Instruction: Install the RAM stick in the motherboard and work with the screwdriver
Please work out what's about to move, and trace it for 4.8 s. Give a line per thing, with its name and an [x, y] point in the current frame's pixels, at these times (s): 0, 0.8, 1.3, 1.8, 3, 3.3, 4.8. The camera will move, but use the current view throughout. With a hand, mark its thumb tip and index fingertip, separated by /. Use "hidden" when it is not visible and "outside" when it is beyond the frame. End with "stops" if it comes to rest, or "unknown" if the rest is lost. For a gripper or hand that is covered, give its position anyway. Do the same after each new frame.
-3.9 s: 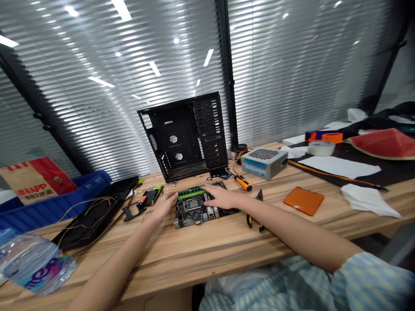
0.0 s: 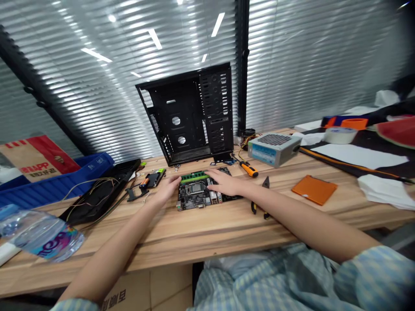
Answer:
left hand: [183, 177]/[182, 177] [183, 177]/[181, 177] [182, 176]/[180, 177] [181, 177]/[179, 175] [187, 184]/[182, 174] stops

